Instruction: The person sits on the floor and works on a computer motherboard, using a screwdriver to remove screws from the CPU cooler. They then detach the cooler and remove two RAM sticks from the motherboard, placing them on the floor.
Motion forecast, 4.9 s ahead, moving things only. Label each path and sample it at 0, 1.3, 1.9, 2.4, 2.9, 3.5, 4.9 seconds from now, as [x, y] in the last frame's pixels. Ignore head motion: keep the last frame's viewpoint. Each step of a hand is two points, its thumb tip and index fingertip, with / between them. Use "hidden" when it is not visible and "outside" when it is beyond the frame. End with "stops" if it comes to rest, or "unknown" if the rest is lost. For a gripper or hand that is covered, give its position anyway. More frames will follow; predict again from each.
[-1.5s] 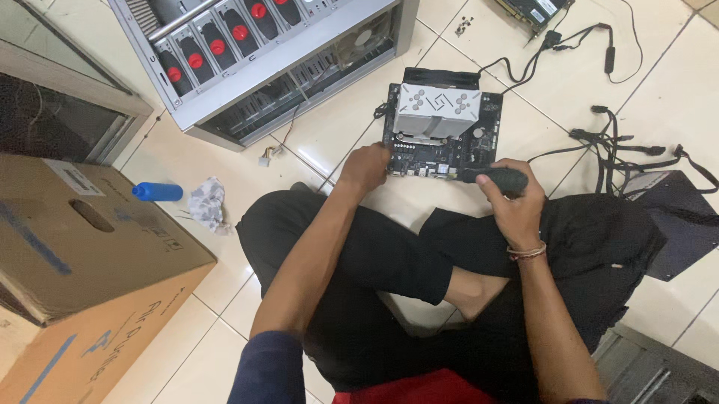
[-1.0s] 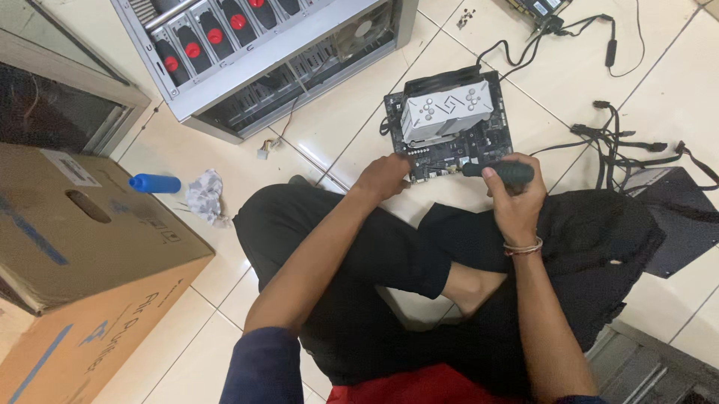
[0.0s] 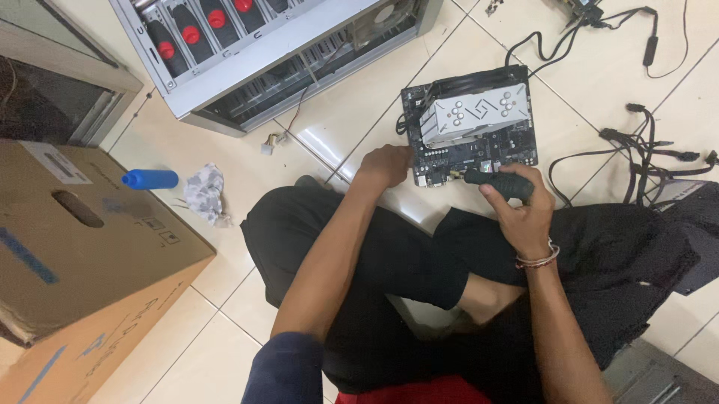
screwdriver with dark green handle: [493, 180] [520, 178] [515, 176] [517, 176] [579, 178] [507, 162] [450, 149]
left hand: [402, 168]/[403, 159] [420, 151]/[414, 151] [444, 145]/[420, 159] [446, 145]/[421, 158] [437, 179]/[438, 164] [419, 164]/[413, 163] [418, 165]/[414, 169]
right hand: [485, 184]/[508, 169] [516, 172]/[532, 167] [511, 171]/[527, 167] [516, 168]/[531, 164] [589, 170]/[607, 169] [496, 162]/[513, 149] [449, 164]/[448, 133]

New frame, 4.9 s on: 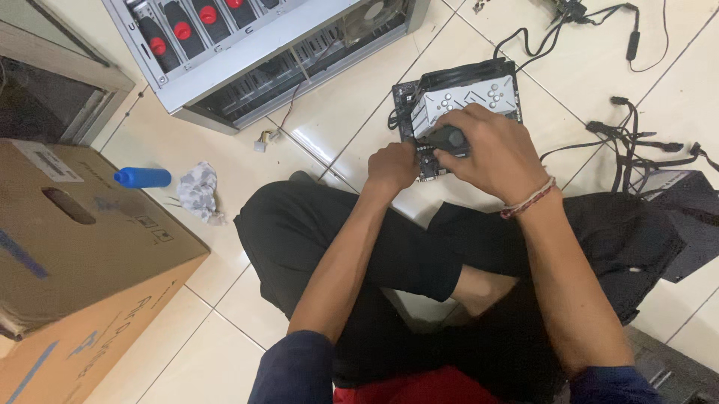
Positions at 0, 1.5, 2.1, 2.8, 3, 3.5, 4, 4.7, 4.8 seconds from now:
black motherboard with silver CPU cooler: [457, 118] [459, 116] [454, 110] [452, 110] [449, 108] [445, 105] [448, 106] stops
left hand: [410, 159]/[407, 163] [409, 162]/[406, 161] [423, 158]/[406, 155] [422, 157]/[406, 148] [421, 155]/[407, 149] [423, 158]/[406, 149] [422, 158]/[407, 132] [424, 160]/[409, 135] [423, 159]/[409, 138]
right hand: [439, 154]/[438, 123] [434, 137]/[464, 139] [453, 120]/[480, 136] [448, 130]/[475, 134] [447, 135]/[474, 130] [443, 135]/[470, 130] [446, 126]/[473, 146] [449, 132]/[460, 138] [446, 131]/[454, 132]

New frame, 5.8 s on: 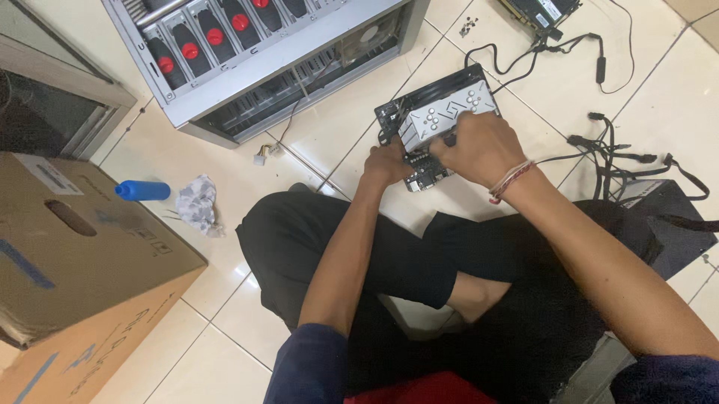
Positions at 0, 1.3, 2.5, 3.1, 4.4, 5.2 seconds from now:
right hand: [445, 140]/[466, 144] [445, 148]/[451, 131] [455, 158]/[441, 136] [442, 142]/[449, 125] [450, 164]/[444, 137] [450, 138]/[460, 128]

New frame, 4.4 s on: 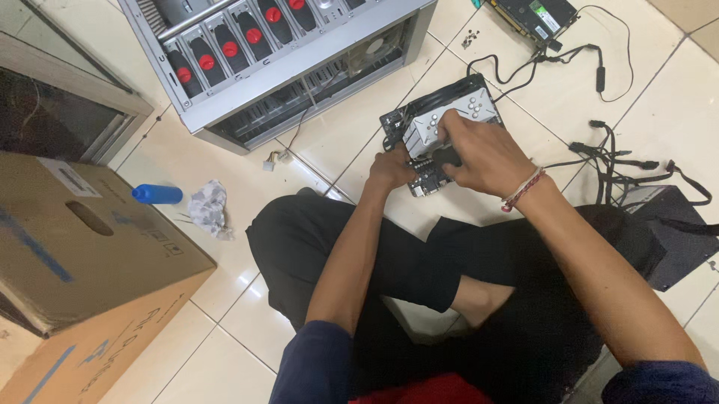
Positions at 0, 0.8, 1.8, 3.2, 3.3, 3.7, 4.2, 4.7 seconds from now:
right hand: [453, 165]/[447, 139] [453, 141]/[463, 131] [437, 145]/[451, 136] [470, 163]/[460, 140] [465, 170]/[455, 146] [427, 142]/[447, 137] [442, 149]/[444, 126] [424, 166]/[444, 139]

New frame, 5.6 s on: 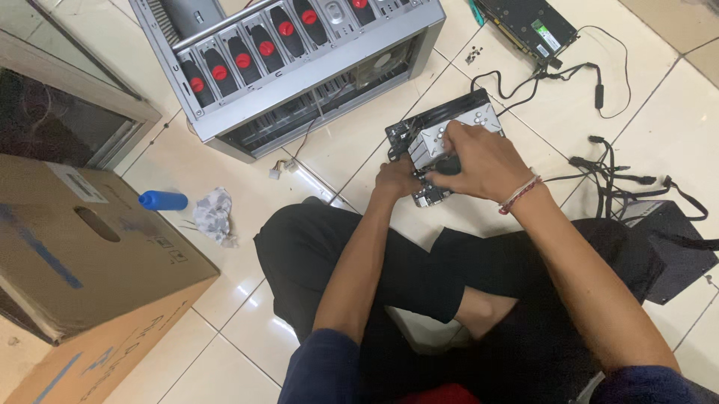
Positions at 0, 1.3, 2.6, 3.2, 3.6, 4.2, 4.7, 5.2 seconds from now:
screwdriver with dark green handle: [444, 165] [451, 163] [446, 159] [455, 169] [459, 165] [457, 166] [448, 159] [447, 157]
right hand: [434, 176]/[447, 153] [452, 163]/[458, 150] [455, 148]/[467, 139] [461, 179]/[462, 158] [459, 175]/[466, 157] [461, 173]/[463, 155] [453, 150]/[462, 145] [451, 163]/[451, 146]

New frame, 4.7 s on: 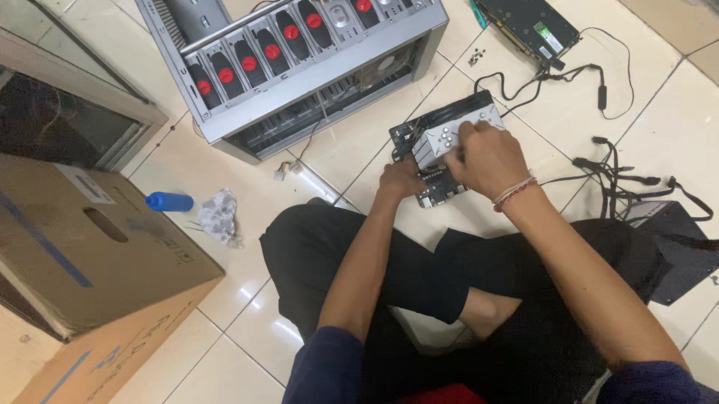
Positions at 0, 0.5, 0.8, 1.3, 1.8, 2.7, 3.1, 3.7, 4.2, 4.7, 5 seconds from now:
black motherboard with silver CPU cooler: [454, 147] [454, 147] [455, 148] [453, 147] [452, 147] [468, 151] [462, 159] [463, 168] [457, 162] [451, 157] [456, 155]
screwdriver with dark green handle: [452, 159] [450, 157] [444, 164] [446, 163] [447, 165] [519, 207] [542, 212] [499, 186] [406, 126] [408, 129] [408, 140]
left hand: [422, 186]/[414, 172] [423, 187]/[413, 171] [422, 185]/[413, 167] [422, 186]/[412, 166] [423, 187]/[413, 172] [443, 177]/[422, 137] [445, 197]/[437, 181] [451, 210]/[464, 176] [417, 144]/[416, 125] [414, 155]/[412, 154] [406, 173]/[408, 169]
right hand: [456, 151]/[465, 146] [454, 163]/[455, 146] [461, 166]/[442, 153] [452, 152]/[461, 144] [462, 169]/[448, 151] [526, 208]/[541, 193] [542, 214]/[557, 199] [478, 202]/[497, 172] [440, 149]/[475, 113] [457, 181]/[464, 117] [532, 160]/[544, 154]

